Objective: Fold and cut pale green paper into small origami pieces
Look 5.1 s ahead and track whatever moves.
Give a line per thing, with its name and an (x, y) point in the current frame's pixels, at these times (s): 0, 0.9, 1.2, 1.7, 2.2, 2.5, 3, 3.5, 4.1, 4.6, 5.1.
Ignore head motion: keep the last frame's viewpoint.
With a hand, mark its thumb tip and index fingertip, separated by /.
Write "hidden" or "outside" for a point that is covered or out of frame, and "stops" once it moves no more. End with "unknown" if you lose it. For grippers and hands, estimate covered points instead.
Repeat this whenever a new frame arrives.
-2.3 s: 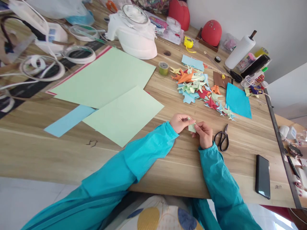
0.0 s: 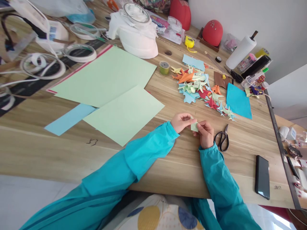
small folded pale green paper: (194, 126) (192, 127) (192, 130) (191, 129) (192, 132) (191, 132) (190, 131) (190, 133) (190, 131) (193, 126) (192, 132)
left hand: (198, 121)/(194, 121) (199, 125)/(194, 128) (199, 122)/(193, 128) (198, 119)/(193, 125) (199, 124)/(194, 128) (199, 125)/(193, 128) (200, 126)/(193, 129) (200, 126)/(194, 130) (199, 122)/(192, 126) (197, 121)/(194, 124) (200, 135)/(198, 134)
right hand: (198, 124)/(197, 127) (194, 127)/(193, 132) (194, 126)/(193, 135) (194, 127)/(194, 136) (192, 128)/(196, 139) (191, 129)/(198, 139) (190, 129)/(194, 139) (191, 130)/(194, 142) (189, 131)/(195, 141) (194, 126)/(194, 138) (198, 125)/(198, 137)

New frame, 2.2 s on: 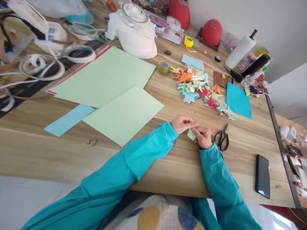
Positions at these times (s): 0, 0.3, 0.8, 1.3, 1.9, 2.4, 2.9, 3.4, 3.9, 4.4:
small folded pale green paper: (191, 132) (190, 132) (190, 131) (189, 133) (189, 131) (193, 126) (192, 132) (192, 131) (194, 127) (195, 123)
left hand: (199, 124)/(194, 128) (199, 125)/(193, 128) (199, 126)/(192, 129) (200, 125)/(193, 129) (198, 122)/(192, 126) (196, 121)/(194, 124) (200, 135)/(198, 133) (199, 137)/(198, 138) (200, 134)/(195, 134) (200, 129)/(196, 130)
right hand: (192, 128)/(195, 139) (191, 129)/(198, 139) (190, 129)/(193, 139) (191, 130)/(194, 141) (189, 130)/(194, 141) (194, 126)/(194, 138) (197, 124)/(197, 136) (194, 126)/(196, 136) (201, 122)/(198, 136) (202, 122)/(198, 133)

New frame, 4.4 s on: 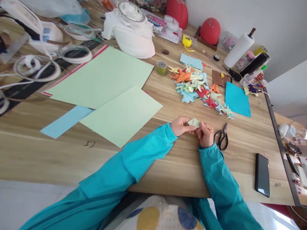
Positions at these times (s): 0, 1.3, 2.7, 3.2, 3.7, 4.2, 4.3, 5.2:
small folded pale green paper: (194, 123) (197, 122) (193, 116) (194, 125) (194, 125) (196, 124) (198, 124) (196, 122)
left hand: (199, 129)/(195, 130) (199, 125)/(194, 127) (194, 117)/(188, 115) (197, 122)/(194, 120) (196, 122)/(194, 119) (196, 120)/(196, 117) (197, 122)/(196, 118) (197, 123)/(193, 121)
right hand: (201, 122)/(197, 133) (196, 124)/(194, 131) (197, 122)/(193, 125) (197, 123)/(197, 120) (197, 123)/(198, 120) (198, 122)/(199, 122) (201, 121)/(198, 122) (201, 121)/(197, 123)

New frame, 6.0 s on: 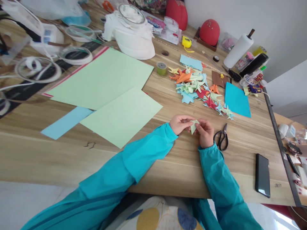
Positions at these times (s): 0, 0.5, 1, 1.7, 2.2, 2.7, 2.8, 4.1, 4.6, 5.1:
left hand: (196, 124)/(196, 121) (195, 124)/(195, 122) (197, 124)/(195, 123) (197, 122)/(194, 125) (197, 123)/(195, 127) (197, 124)/(194, 125) (197, 124)/(193, 126) (195, 119)/(192, 120) (196, 124)/(196, 120) (195, 120)/(194, 122)
right hand: (196, 124)/(197, 122) (197, 125)/(198, 125) (199, 125)/(198, 124) (198, 123)/(198, 125) (198, 123)/(197, 128) (197, 123)/(196, 128) (197, 123)/(195, 129) (193, 125)/(195, 126) (196, 123)/(197, 119) (196, 123)/(195, 119)

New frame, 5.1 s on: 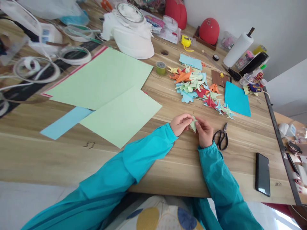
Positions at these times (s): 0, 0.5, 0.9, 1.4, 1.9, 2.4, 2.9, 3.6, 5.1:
left hand: (195, 120)/(194, 121) (196, 122)/(191, 125) (196, 123)/(194, 124) (195, 120)/(195, 124) (194, 122)/(193, 123) (194, 123)/(192, 117) (195, 121)/(192, 120) (194, 119)/(190, 119) (196, 126)/(194, 124)

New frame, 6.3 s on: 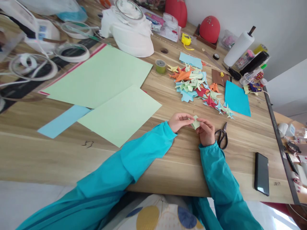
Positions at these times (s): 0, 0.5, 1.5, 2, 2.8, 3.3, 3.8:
small folded pale green paper: (196, 123) (197, 123) (194, 123) (194, 124) (193, 125) (192, 126) (190, 129)
right hand: (200, 123)/(198, 120) (203, 119)/(198, 121) (197, 123)/(196, 120) (196, 123)/(195, 121) (194, 124)/(194, 123) (194, 123)/(192, 125) (191, 125)/(191, 128)

